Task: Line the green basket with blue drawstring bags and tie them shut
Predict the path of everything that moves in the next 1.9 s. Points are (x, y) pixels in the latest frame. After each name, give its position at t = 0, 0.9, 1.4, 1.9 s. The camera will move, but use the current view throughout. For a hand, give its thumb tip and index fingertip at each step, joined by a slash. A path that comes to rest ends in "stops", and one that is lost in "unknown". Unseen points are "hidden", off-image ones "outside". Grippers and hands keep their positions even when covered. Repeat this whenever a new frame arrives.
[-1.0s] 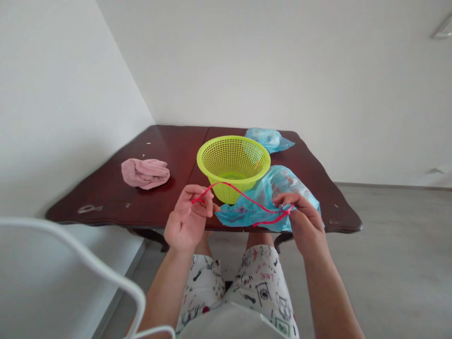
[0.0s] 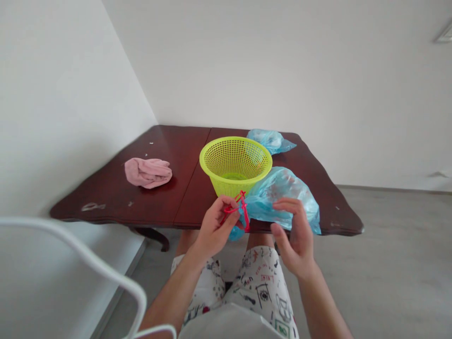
blue drawstring bag: (279, 193) (281, 195) (278, 202) (274, 210)
left hand: (241, 212)/(237, 212) (249, 241)/(260, 225) (259, 222)/(255, 213) (238, 188)/(236, 194)
right hand: (269, 223)/(269, 210) (276, 211)/(270, 219) (287, 215)/(293, 224) (302, 225)/(312, 204)

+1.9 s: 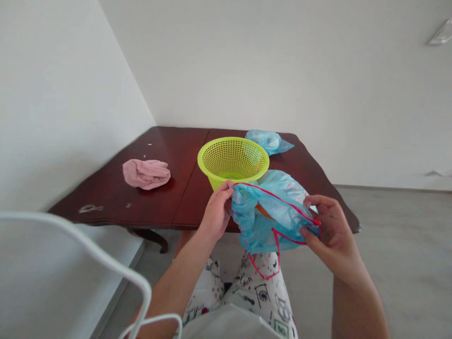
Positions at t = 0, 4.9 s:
blue drawstring bag: (272, 209) (306, 193)
left hand: (237, 188)/(234, 194) (146, 136)/(138, 130)
right hand: (299, 224)/(309, 203) (268, 238)/(260, 235)

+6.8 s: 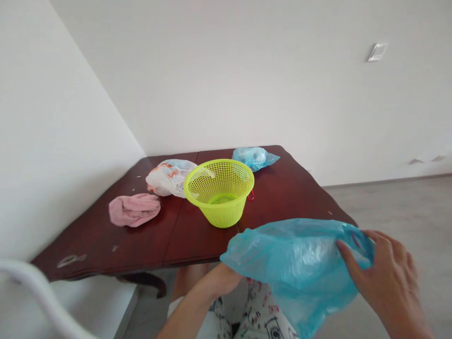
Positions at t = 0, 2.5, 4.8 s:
blue drawstring bag: (300, 266) (169, 277) (248, 295)
right hand: (339, 243)/(354, 233) (227, 328)/(224, 321) (292, 289)/(302, 302)

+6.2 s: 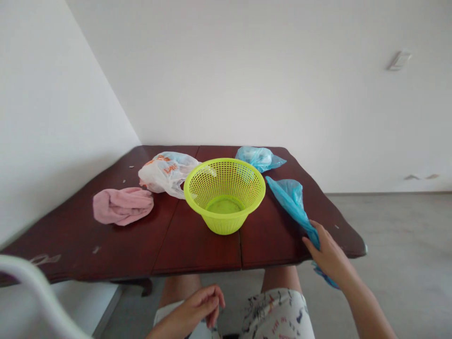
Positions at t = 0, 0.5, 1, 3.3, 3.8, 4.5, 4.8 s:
blue drawstring bag: (297, 209) (283, 199) (282, 202) (294, 211) stops
blue drawstring bag: (258, 158) (258, 158) (258, 158) hidden (285, 129) (274, 273) (261, 299)
right hand: (306, 236)/(307, 223) (283, 213)/(286, 203) (278, 229)/(272, 217) unknown

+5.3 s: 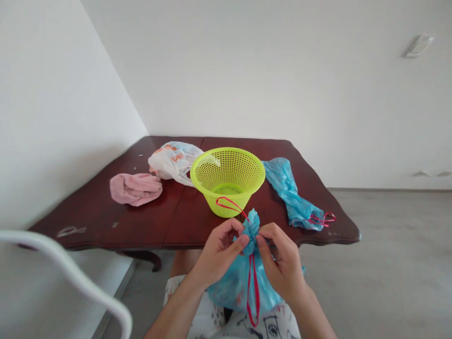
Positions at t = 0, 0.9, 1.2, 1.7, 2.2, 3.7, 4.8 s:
blue drawstring bag: (244, 278) (254, 271) (249, 264) (252, 280) (254, 275) (250, 278) (263, 289)
left hand: (250, 237)/(242, 242) (257, 261)/(251, 249) (232, 235)/(224, 233) (241, 253)/(238, 243) (246, 247)/(244, 243) (193, 226)/(193, 229) (248, 280)/(244, 260)
right hand: (259, 239)/(258, 245) (273, 233)/(269, 240) (274, 233)/(270, 239) (274, 232)/(270, 238) (265, 243)/(263, 243) (293, 228)/(288, 236) (317, 234)/(312, 263)

